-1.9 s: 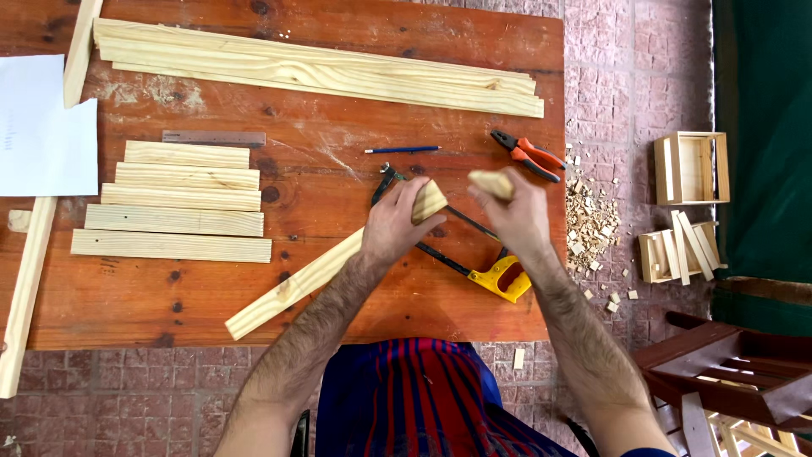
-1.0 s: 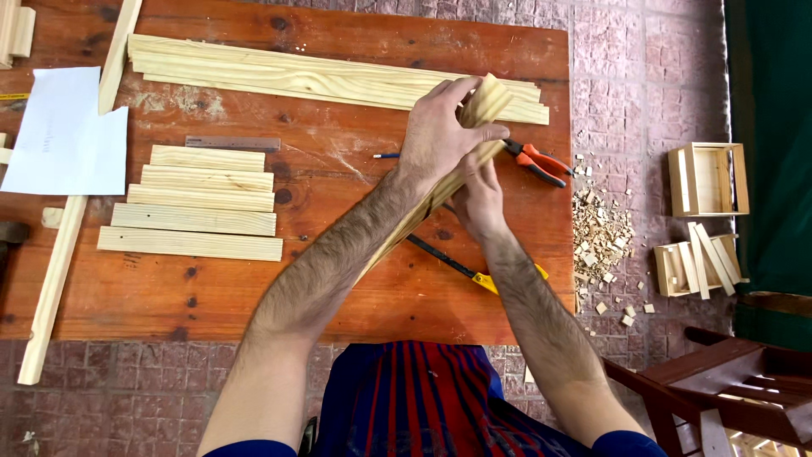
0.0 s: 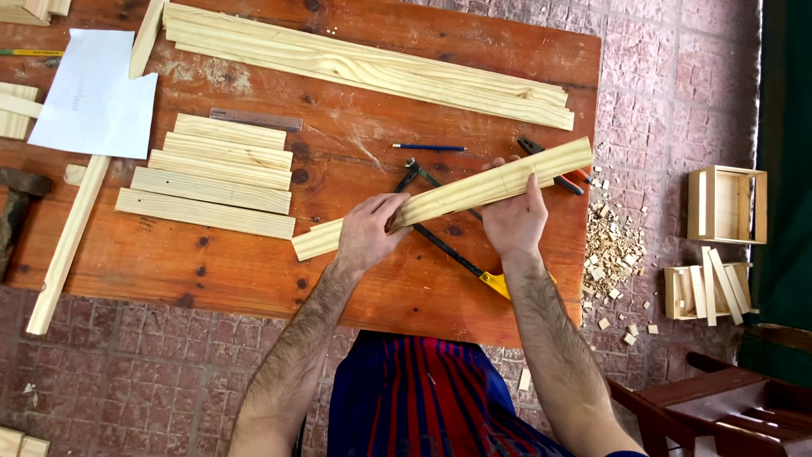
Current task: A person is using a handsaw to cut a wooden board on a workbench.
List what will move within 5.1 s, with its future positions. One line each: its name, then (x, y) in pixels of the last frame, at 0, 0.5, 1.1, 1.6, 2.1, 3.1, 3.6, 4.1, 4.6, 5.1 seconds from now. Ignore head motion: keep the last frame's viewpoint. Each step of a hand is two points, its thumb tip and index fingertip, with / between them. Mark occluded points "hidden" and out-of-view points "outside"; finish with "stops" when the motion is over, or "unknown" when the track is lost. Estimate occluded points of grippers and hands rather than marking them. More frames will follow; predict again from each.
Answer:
pine slat with a knot: (443, 199) (457, 228) (414, 238) (402, 257) (398, 254) (398, 254) (398, 254) (397, 253) (395, 252) (404, 249)
pine slat with a dark diagonal streak: (450, 206) (486, 223) (500, 243) (518, 235) (479, 234) (461, 214) (489, 217) (468, 66) (454, 51) (454, 51)
left hand: (410, 229)/(409, 196) (426, 257)/(423, 223) (401, 262)/(398, 237) (386, 272)/(385, 248) (386, 221)/(381, 201) (372, 199)/(370, 171) (407, 221)/(409, 225) (372, 272)/(370, 242) (363, 268)/(367, 243) (365, 264)/(372, 235)
right hand: (534, 175)/(514, 157) (483, 237)/(488, 196) (543, 227)/(543, 235) (560, 238)/(558, 237) (522, 257)/(534, 250) (501, 238)/(518, 215) (479, 222)/(479, 218) (459, 64)/(458, 67) (427, 176)/(429, 168) (510, 262)/(520, 236)

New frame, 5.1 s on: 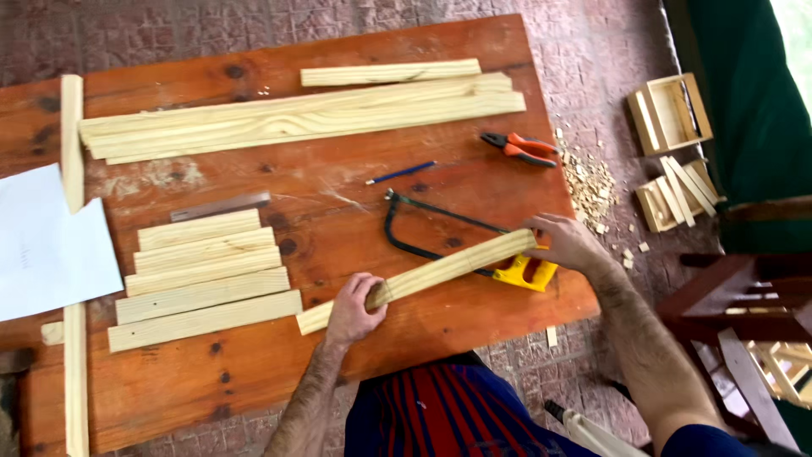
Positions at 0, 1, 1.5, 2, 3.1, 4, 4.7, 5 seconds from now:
pine slat with a knot: (417, 279) (450, 258) (448, 259) (442, 249) (386, 257) (509, 241) (541, 230) (544, 230)
hacksaw with yellow handle: (462, 244) (462, 244) (462, 244) (467, 240) (507, 223) (680, 241) (635, 224) (608, 222)
left hand: (386, 308)/(384, 279) (435, 278)/(433, 253) (449, 278)/(444, 253) (445, 269)/(429, 247) (405, 266)/(377, 261) (526, 246)/(535, 223) (576, 238)/(576, 209) (583, 235)/(585, 212)
right hand: (522, 258)/(521, 228) (554, 240)/(562, 228) (543, 247)/(547, 246) (521, 280)/(534, 274) (558, 281)/(566, 277) (691, 314)/(675, 331) (664, 290)/(653, 310) (647, 283)/(640, 304)

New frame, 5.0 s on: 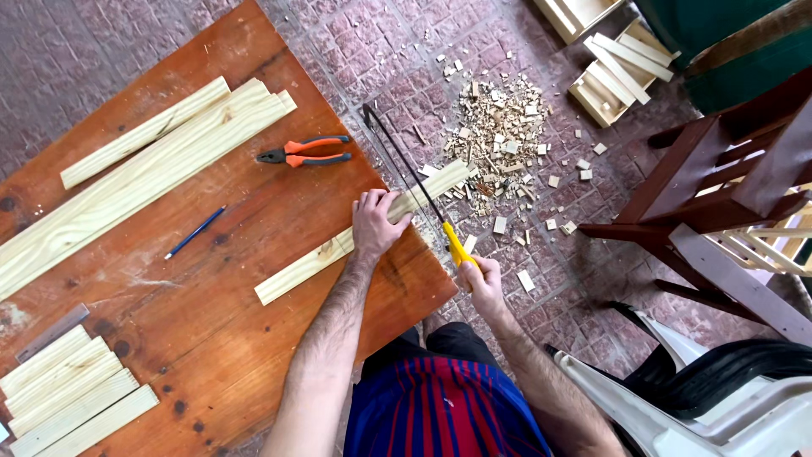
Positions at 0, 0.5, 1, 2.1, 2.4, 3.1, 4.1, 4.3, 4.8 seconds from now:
hacksaw with yellow handle: (425, 197) (416, 195) (415, 197) (405, 189) (397, 177) (394, 173) (394, 182) (384, 160) (393, 175)
right hand: (464, 261)/(466, 285) (459, 262)/(463, 287) (461, 266)/(463, 289) (453, 256)/(459, 284) (444, 244)/(449, 271) (441, 236)/(447, 266) (441, 244)/(450, 276) (427, 218)/(435, 251) (438, 234)/(448, 269)

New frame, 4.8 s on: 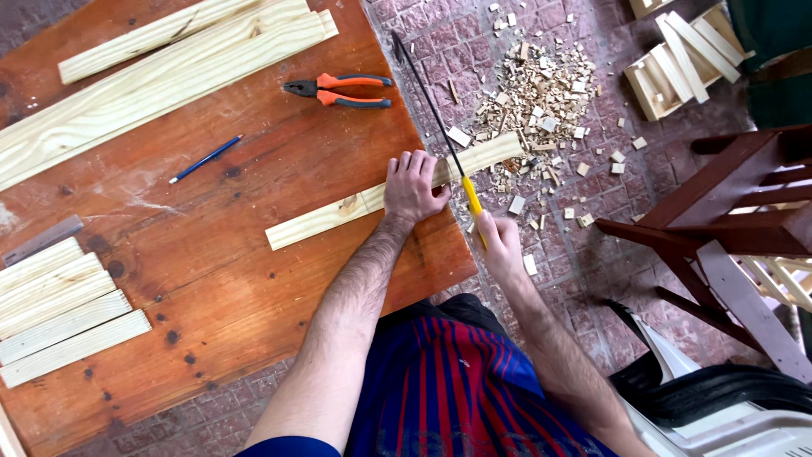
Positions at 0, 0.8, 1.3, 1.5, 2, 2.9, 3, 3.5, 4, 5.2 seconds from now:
hacksaw with yellow handle: (445, 137) (435, 123) (462, 173) (449, 143) (456, 160) (442, 122) (441, 132) (444, 130) (447, 133) (458, 175)
right hand: (480, 212)/(482, 251) (473, 206)/(472, 241) (500, 245)/(496, 279) (488, 220)/(482, 254) (493, 234)/(488, 269) (476, 202)/(473, 238) (484, 204)/(480, 239) (478, 206)/(476, 243) (481, 210)/(479, 247) (492, 241)/(493, 276)

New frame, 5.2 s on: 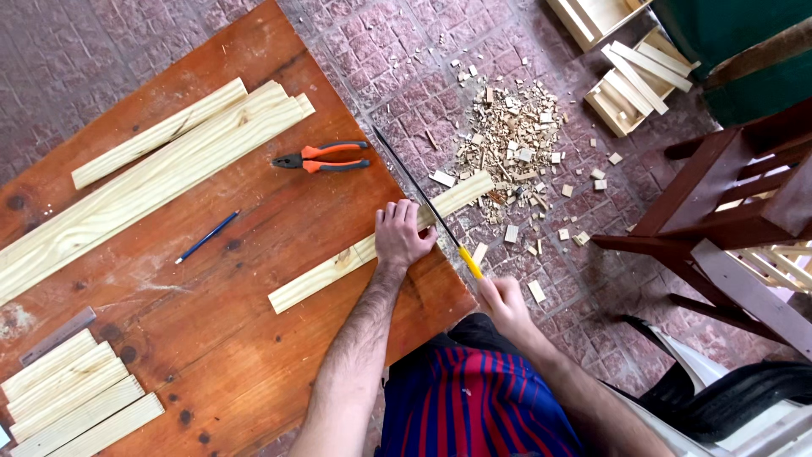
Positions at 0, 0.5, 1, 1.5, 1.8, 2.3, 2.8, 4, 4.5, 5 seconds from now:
hacksaw with yellow handle: (439, 218) (437, 215) (426, 195) (423, 188) (420, 190) (428, 200) (444, 217) (459, 195) (499, 185) (471, 206)
right hand: (480, 274)/(488, 308) (476, 271)/(486, 304) (464, 260)/(475, 292) (464, 249)/(470, 284) (463, 252)/(470, 286) (471, 259)/(478, 294) (485, 269)/(491, 308) (509, 265)/(512, 256) (545, 264)/(545, 259) (528, 279)/(524, 274)

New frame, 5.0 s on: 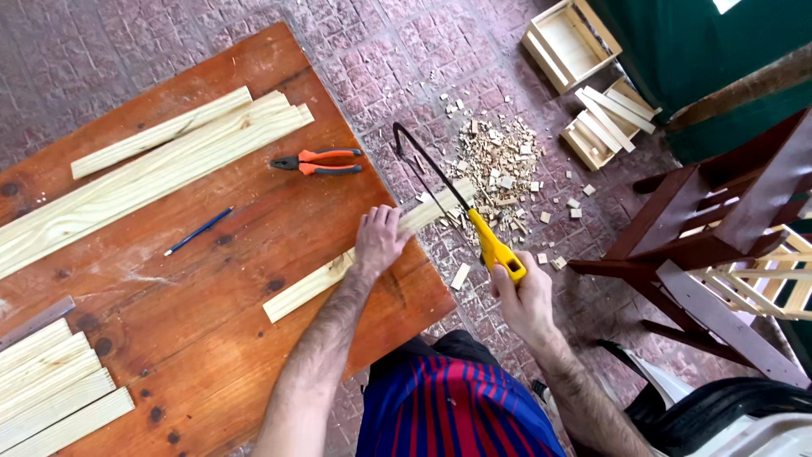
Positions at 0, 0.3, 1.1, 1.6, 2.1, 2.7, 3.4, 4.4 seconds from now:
hacksaw with yellow handle: (453, 201) (445, 214) (429, 213) (421, 205) (414, 196) (411, 185) (420, 204) (429, 217)
left hand: (411, 235)/(399, 216) (411, 242)/(400, 218) (420, 233)/(407, 214) (424, 233)/(405, 216) stops
right hand: (503, 267)/(499, 264) (491, 279)/(492, 274) (476, 283)/(470, 304) (467, 276)/(464, 296) (457, 264)/(457, 287) (451, 248)/(448, 272) (471, 272)/(468, 296) (477, 284)/(471, 308)

